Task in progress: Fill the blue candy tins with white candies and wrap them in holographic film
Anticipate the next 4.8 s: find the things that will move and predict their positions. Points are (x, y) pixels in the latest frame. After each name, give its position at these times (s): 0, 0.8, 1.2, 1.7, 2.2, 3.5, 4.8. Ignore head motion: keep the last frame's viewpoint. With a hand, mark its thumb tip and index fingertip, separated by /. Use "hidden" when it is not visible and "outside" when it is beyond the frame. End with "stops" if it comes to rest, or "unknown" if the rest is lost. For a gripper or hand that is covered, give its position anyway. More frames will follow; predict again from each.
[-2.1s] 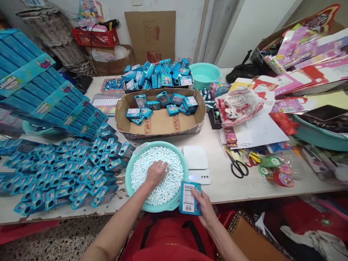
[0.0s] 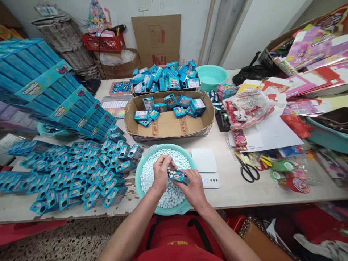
blue candy tin: (178, 177) (182, 180) (194, 177) (181, 180) (178, 179) (172, 178) (112, 196)
handful of white candies: (170, 172) hidden hidden (165, 170) (167, 172) hidden (163, 159)
left hand: (169, 154)/(171, 160) (162, 150)/(166, 154) (178, 171)/(176, 172) (164, 158)/(166, 163) (167, 155)/(168, 164) (168, 152)/(165, 156) (166, 154)/(165, 155)
right hand: (175, 179)/(177, 171) (179, 182)/(182, 173) (191, 180)/(195, 172) (178, 183)/(181, 175) (175, 182)/(177, 174) (171, 183)/(175, 173) (231, 174)/(232, 173)

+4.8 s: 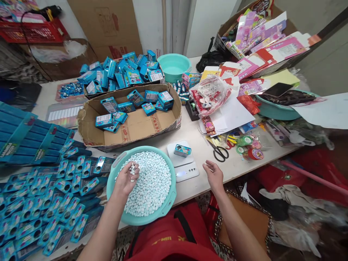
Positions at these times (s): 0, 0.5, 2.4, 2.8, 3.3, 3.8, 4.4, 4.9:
blue candy tin: (166, 99) (166, 99) (158, 108) (177, 140) (212, 169) (202, 171) (148, 185) (147, 187)
handful of white candies: (133, 170) (136, 177) hidden hidden (134, 179) (133, 181) (130, 183) (130, 183)
left hand: (135, 162)/(135, 164) (139, 165)/(139, 169) (133, 184)/(126, 178) (143, 170)/(140, 167) (135, 168)/(136, 169) (132, 169)/(133, 171) (124, 168)/(128, 171) (126, 166)/(130, 172)
right hand: (204, 164)/(205, 161) (201, 164)/(202, 161) (159, 109)/(161, 108) (181, 139)/(182, 140) (216, 171)/(219, 165) (198, 174)/(203, 165) (145, 190)/(147, 180) (144, 190)/(144, 180)

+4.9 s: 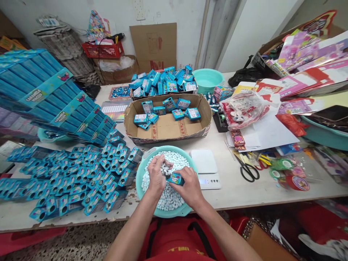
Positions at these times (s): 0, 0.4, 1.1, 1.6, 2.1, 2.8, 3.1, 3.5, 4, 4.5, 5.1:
blue candy tin: (175, 179) (174, 176) (177, 175) (181, 175) (187, 175) (176, 180) (176, 179) (176, 178) (177, 176) (179, 174) (202, 165)
left hand: (164, 154)/(165, 161) (165, 154)/(165, 160) (166, 154)/(168, 156) (171, 158)/(172, 159) (169, 164)/(167, 167) (162, 156)/(161, 159) (165, 154)/(164, 158) (166, 154)/(169, 161) (170, 152)/(171, 161) (165, 161)/(166, 165) (167, 164)/(166, 162)
right hand: (171, 181)/(173, 172) (170, 179)/(172, 171) (172, 178)/(175, 169) (178, 179)/(182, 169) (183, 177)/(187, 169) (171, 180)/(173, 172) (171, 181)/(174, 171) (172, 181)/(175, 171) (173, 179)/(176, 170) (175, 178)/(178, 168) (201, 166)/(206, 159)

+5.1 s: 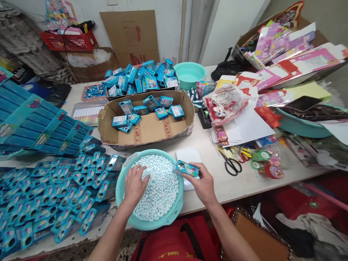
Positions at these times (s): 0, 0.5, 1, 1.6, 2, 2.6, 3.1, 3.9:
blue candy tin: (186, 170) (194, 161) stops
blue candy tin: (120, 121) (122, 121) (147, 133) (199, 160) (185, 187) (161, 194) (159, 189) (157, 188)
left hand: (149, 173)/(149, 171) (130, 125)/(126, 122) unknown
right hand: (184, 174)/(189, 165) (199, 163)/(205, 154) (237, 180)/(239, 177) (198, 168)/(207, 145) (184, 184)/(187, 176) (157, 196)/(156, 187) (155, 194)/(155, 185) (155, 193)/(153, 185)

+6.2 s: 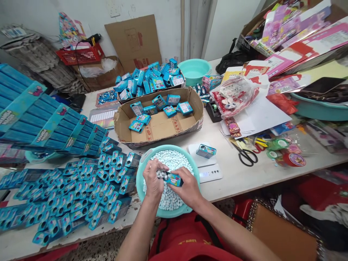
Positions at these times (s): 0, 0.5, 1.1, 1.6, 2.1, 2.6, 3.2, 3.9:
blue candy tin: (206, 152) (206, 152) (206, 152) (206, 152) (209, 150) (142, 173) (128, 193) (128, 193)
blue candy tin: (173, 180) (175, 177) (175, 177) (191, 182) (249, 170) (211, 153) (206, 152) (206, 152)
left hand: (159, 158)/(160, 166) (158, 156)/(162, 167) (158, 156)/(163, 169) (166, 158)/(166, 160) (205, 152)/(207, 142) (145, 175)/(137, 170) (132, 194)/(124, 193) (179, 153)/(178, 153)
right hand: (171, 181)/(170, 173) (173, 181)/(172, 172) (172, 181)/(172, 172) (189, 186)/(190, 174) (245, 168)/(250, 163) (208, 154)/(212, 148) (222, 158)/(224, 156) (231, 166)/(232, 164)

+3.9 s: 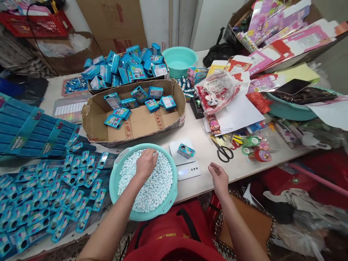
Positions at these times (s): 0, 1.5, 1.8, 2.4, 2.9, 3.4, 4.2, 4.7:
blue candy tin: (186, 152) (155, 176) (185, 155) (186, 150) (186, 150) (189, 152) (104, 211) (97, 210)
left hand: (157, 155)/(157, 155) (127, 156)/(133, 169) (145, 171)/(142, 165) (147, 161)/(148, 161) (162, 151)/(163, 150) (187, 153)/(191, 147) (105, 217)/(106, 207) (117, 207)/(112, 196)
right hand: (208, 166)/(210, 163) (151, 180)/(151, 171) (180, 157)/(184, 150) (209, 156)/(212, 153) (212, 169)/(213, 167) (207, 167)/(208, 165) (164, 108)/(167, 102) (157, 105)/(164, 99)

